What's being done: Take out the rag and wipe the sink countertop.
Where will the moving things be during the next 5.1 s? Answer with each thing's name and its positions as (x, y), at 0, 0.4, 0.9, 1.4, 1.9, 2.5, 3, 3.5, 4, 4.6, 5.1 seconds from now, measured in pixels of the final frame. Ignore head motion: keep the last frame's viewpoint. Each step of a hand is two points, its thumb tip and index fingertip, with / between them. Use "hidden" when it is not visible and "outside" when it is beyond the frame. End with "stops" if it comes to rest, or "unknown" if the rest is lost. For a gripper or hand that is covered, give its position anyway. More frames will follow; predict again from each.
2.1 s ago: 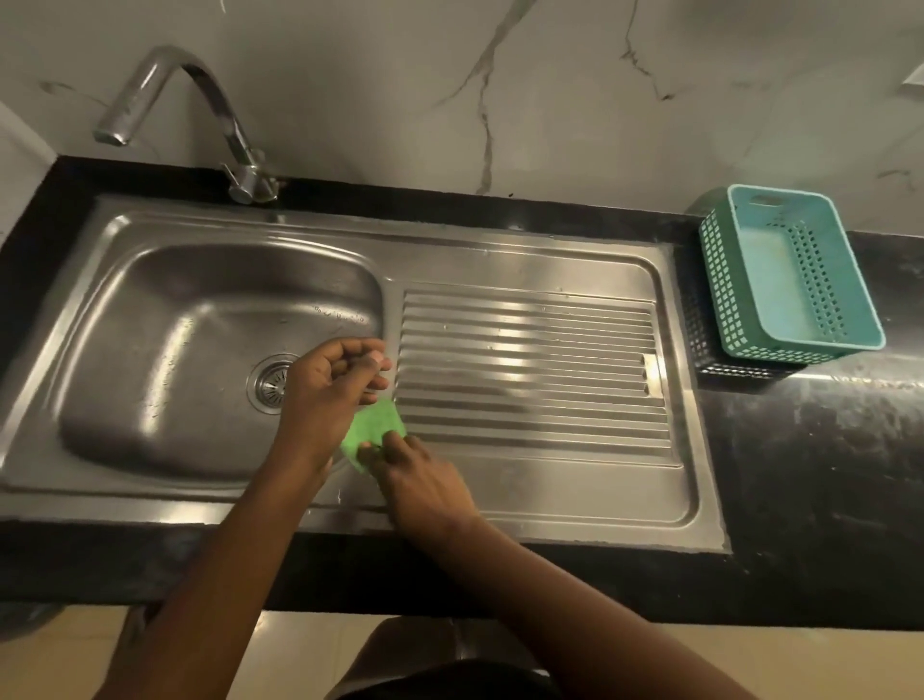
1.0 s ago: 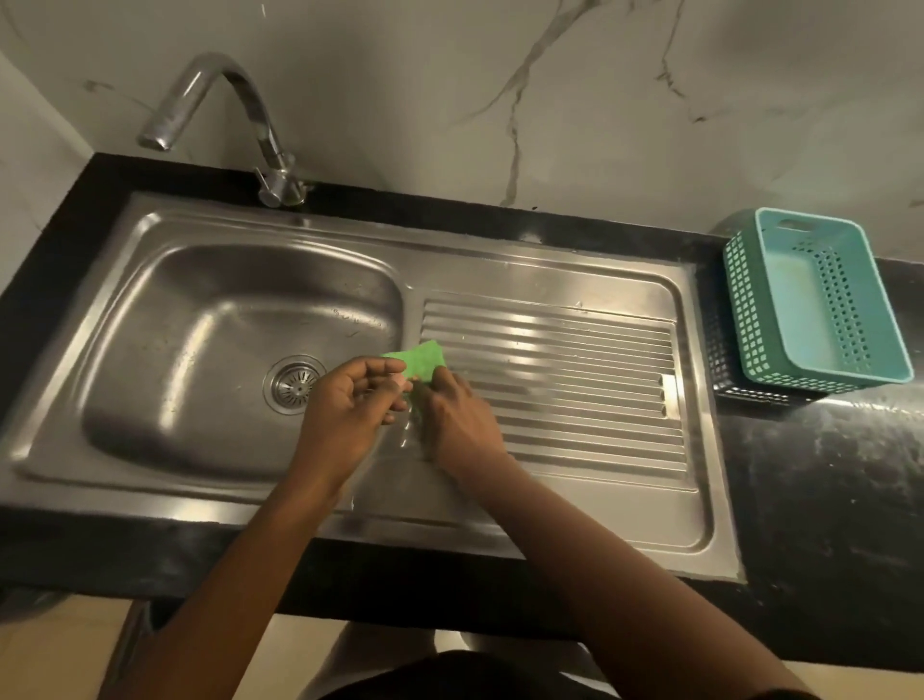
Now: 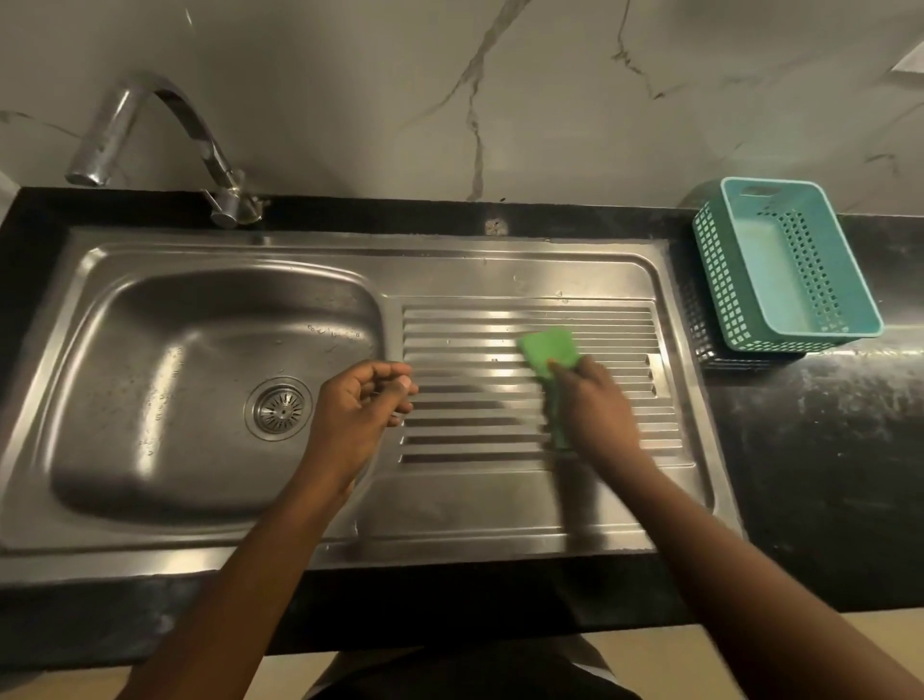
green rag: (552, 367) (485, 361) (599, 346) (441, 345) (651, 347) (417, 334) (596, 323) (449, 331) (554, 299) (572, 306) (416, 301)
left hand: (400, 383)/(408, 371) (403, 385)/(411, 373) (404, 369)/(410, 359) (390, 376)/(399, 365) (403, 368)/(410, 358) (400, 360)/(407, 349) (399, 365)/(407, 355) (368, 366)/(376, 354) (382, 370)/(388, 359) (376, 378)/(383, 366) (372, 380)/(378, 368)
right hand: (558, 397)/(552, 364) (485, 391)/(481, 377) (608, 372)/(600, 351) (436, 385)/(443, 376) (664, 370)/(660, 364) (424, 363)/(417, 346) (601, 339)/(599, 345) (461, 341)/(458, 332) (554, 317)/(552, 316) (588, 320)/(581, 318) (430, 328)/(421, 320)

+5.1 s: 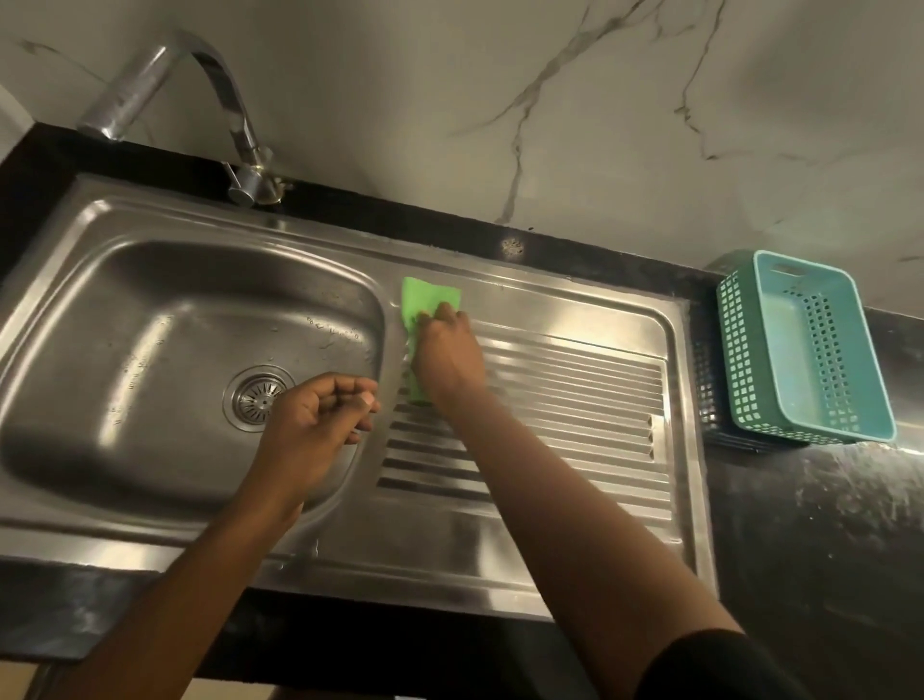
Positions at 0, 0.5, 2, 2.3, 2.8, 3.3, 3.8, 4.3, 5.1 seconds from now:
green rag: (424, 318) (652, 338) (378, 263) (490, 284) (657, 349) (672, 509) (668, 596) (391, 529) (514, 557)
left hand: (364, 397)/(374, 386) (382, 396)/(390, 384) (337, 417)/(343, 404) (356, 405)/(364, 394) (376, 413)/(385, 400) (411, 422)/(422, 407) (367, 468)/(381, 458) (325, 571)/(337, 556) (194, 571)/(214, 552)
right hand: (434, 348)/(426, 338) (667, 364)/(661, 336) (395, 274)/(379, 244) (503, 298)/(492, 264) (675, 359)/(672, 360) (691, 524)/(682, 497) (680, 601)/(679, 602) (379, 595)/(390, 530) (514, 576)/(505, 580)

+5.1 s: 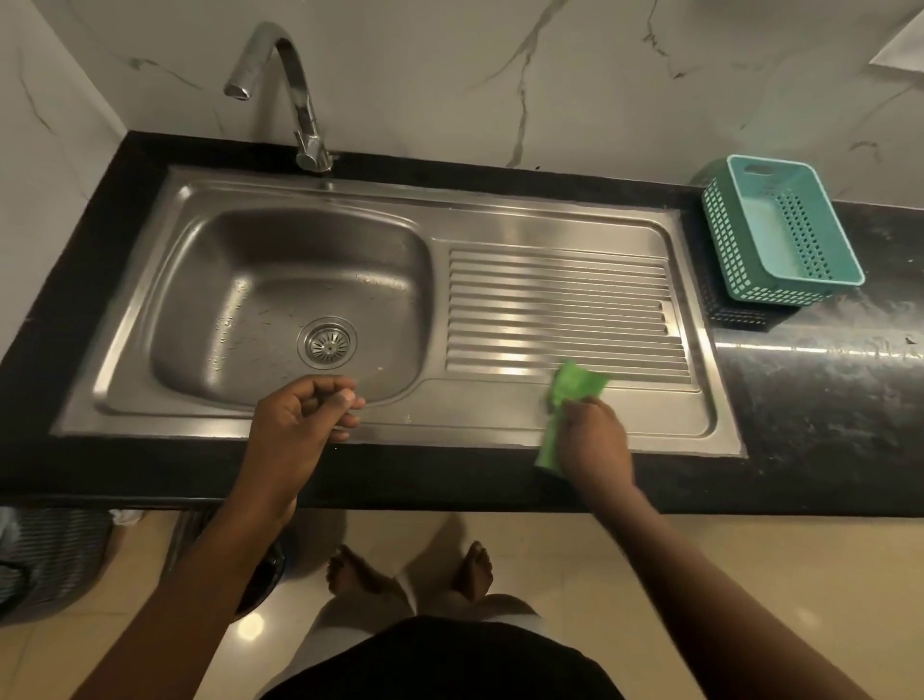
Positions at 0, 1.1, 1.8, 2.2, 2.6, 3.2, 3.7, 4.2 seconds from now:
green rag: (566, 404) (467, 383) (651, 387) (369, 396) (310, 426) (259, 423) (96, 413) (220, 415)
left hand: (342, 396)/(352, 385) (308, 388)/(319, 376) (269, 387)/(280, 375) (222, 395)/(231, 380) (176, 384)/(186, 370) (37, 412)/(43, 399) outside (18, 421)/(19, 405)
right hand: (568, 417)/(561, 425) (471, 397)/(467, 395) (657, 415)/(655, 400) (371, 430)/(366, 409) (324, 427)/(314, 410) (270, 435)/(263, 421) (138, 416)/(109, 411) (239, 416)/(202, 403)

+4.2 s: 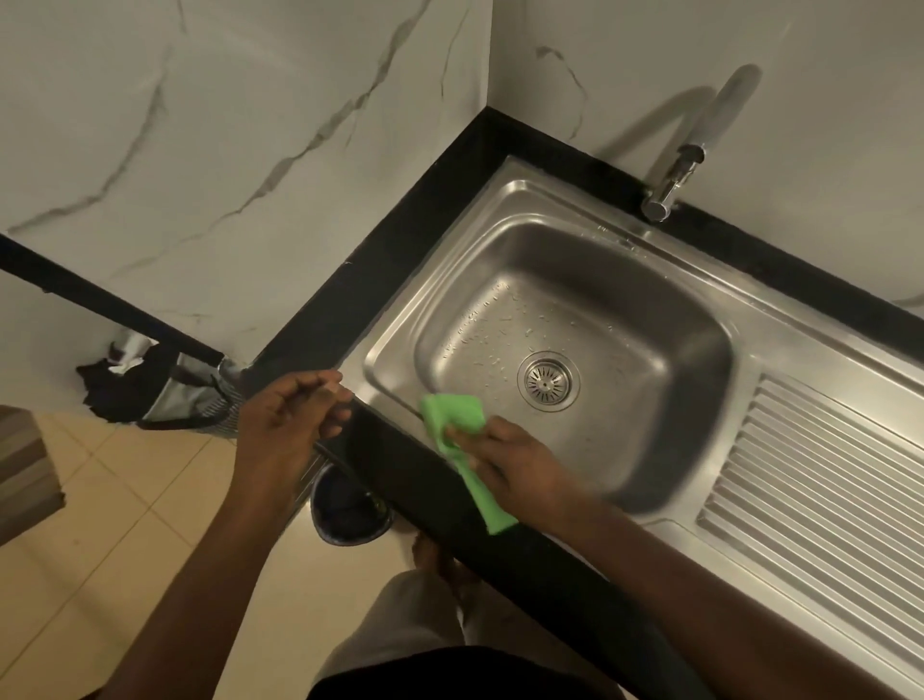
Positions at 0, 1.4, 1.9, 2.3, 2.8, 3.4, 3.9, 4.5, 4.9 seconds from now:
green rag: (463, 449) (373, 335) (522, 176) (515, 171) (626, 222) (594, 211) (717, 274) (740, 324) (652, 274)
left hand: (332, 388)/(339, 376) (366, 298)/(375, 287) (391, 281)/(397, 276) (398, 273)/(404, 268) (407, 280)/(418, 269) (456, 291)/(469, 282) (498, 305)/(513, 297) (511, 324)/(526, 317) (519, 322)/(536, 316)
right hand: (480, 461)/(454, 427) (379, 359)/(363, 346) (525, 191)/(521, 187) (497, 218)/(501, 175) (627, 275)/(617, 229) (577, 270)/(580, 209) (717, 325)/(735, 271) (701, 318)/(731, 292) (664, 292)/(666, 266)

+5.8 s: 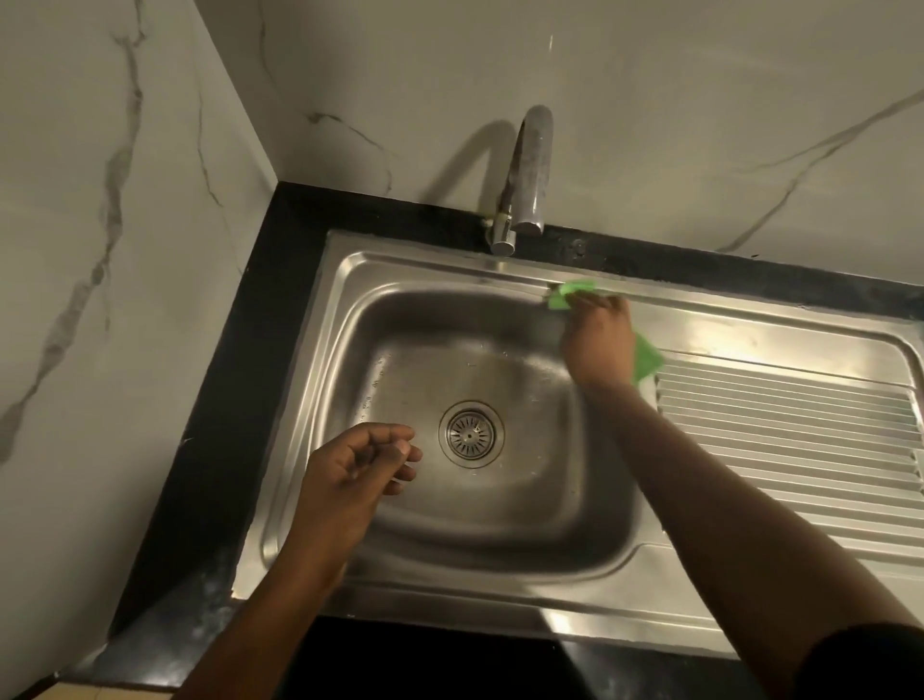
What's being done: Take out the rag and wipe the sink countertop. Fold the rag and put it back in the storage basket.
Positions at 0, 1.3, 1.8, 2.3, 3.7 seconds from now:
green rag: (599, 320) (676, 474) (779, 621) outside outside
left hand: (397, 450)/(410, 435) (489, 486)/(505, 476) (811, 636)/(772, 612) outside/(916, 694) outside
right hand: (583, 324)/(572, 299) (715, 438)/(680, 422) (824, 599)/(794, 547) outside outside

